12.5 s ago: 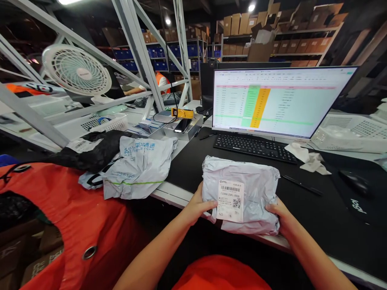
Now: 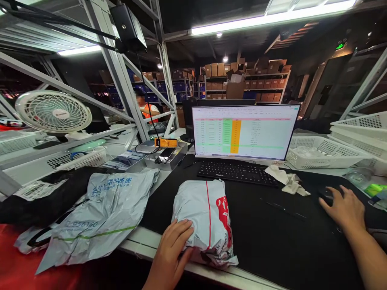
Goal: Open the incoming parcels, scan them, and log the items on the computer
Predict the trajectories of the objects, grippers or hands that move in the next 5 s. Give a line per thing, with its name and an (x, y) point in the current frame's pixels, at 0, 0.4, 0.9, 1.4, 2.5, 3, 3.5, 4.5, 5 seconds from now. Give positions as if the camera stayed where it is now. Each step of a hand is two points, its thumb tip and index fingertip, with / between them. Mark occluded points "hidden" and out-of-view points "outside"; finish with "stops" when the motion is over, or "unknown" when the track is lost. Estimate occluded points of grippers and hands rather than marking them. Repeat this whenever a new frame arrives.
white plastic mailer with red print: (204, 219) (207, 221) (201, 225) (201, 232) (205, 254) (192, 234) (194, 245) (211, 230) (229, 234)
black utility knife: (283, 209) (280, 203) (200, 230) (267, 197) (271, 204) stops
taped brown cardboard box: hidden hidden hidden hidden (196, 252) (196, 252) (196, 252) (195, 253) (245, 213)
left hand: (188, 244)/(194, 230) (189, 247)/(198, 249) (173, 250)/(182, 256) (169, 229)/(173, 228) (168, 197)/(161, 208) outside/(174, 287) outside/(147, 261) (169, 282)/(171, 282) (215, 202)/(216, 185)
right hand: (321, 195)/(327, 188) (284, 207)/(283, 209) (215, 216)/(212, 217) (267, 195)/(267, 198) (234, 281)/(250, 262) (221, 288)/outside outside (218, 266)/(209, 237) (270, 229)/(265, 218)

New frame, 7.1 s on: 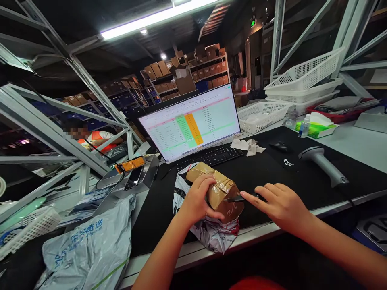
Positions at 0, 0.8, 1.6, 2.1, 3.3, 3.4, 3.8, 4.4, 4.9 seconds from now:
white plastic mailer with red print: (207, 226) (207, 226) (207, 226) (207, 226) (207, 226) (207, 226) (205, 185) (219, 198) (219, 198)
black utility knife: (243, 198) (262, 186) (214, 182) (204, 198) (195, 191) (199, 184) (199, 183) (200, 183) (204, 182)
taped brown cardboard box: (216, 192) (208, 195) (205, 197) (199, 204) (207, 212) (209, 212) (203, 217) (194, 231) (195, 232)
left hand: (226, 222)/(217, 183) (197, 211)/(203, 189) (186, 201)/(189, 190) (172, 204)/(178, 198) (176, 216)/(185, 203) (176, 215)/(185, 203) (162, 211)/(174, 207) (161, 219)/(170, 211) (178, 202)/(178, 211)
right hand: (262, 196)/(242, 192) (259, 188)/(252, 181) (204, 193)/(207, 180) (193, 212)/(197, 195) (208, 175)/(198, 182) (211, 167)/(201, 175) (227, 145)/(224, 152) (196, 204)/(198, 185) (196, 203)/(200, 183)

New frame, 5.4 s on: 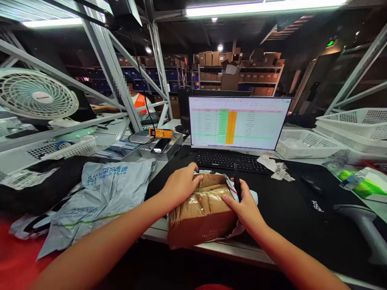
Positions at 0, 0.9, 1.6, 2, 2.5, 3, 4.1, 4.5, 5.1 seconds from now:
black utility knife: (237, 182) (261, 193) (239, 178) (265, 185) (257, 195) hidden hidden hidden hidden
taped brown cardboard box: (203, 211) (210, 209) (213, 208) (201, 213) (199, 219) (212, 212) (198, 209) (198, 201) (193, 194)
light blue product box: hidden hidden hidden (204, 204) (204, 204) (204, 204) (193, 198) (202, 181) (223, 178)
left hand: (199, 176)/(197, 174) (219, 218)/(207, 200) (220, 226)/(205, 208) (198, 234)/(201, 240) (207, 246)/(206, 242) (197, 220)/(189, 197) (178, 221)/(193, 214) (171, 227)/(151, 200) (168, 201)/(164, 172)
right hand: (223, 194)/(230, 181) (256, 194)/(250, 192) (244, 177)/(234, 178) (266, 188)/(264, 187) (215, 222)/(208, 219) (238, 214)/(235, 213) (217, 210)/(201, 185) (222, 191)/(213, 168) (233, 187)/(237, 167)

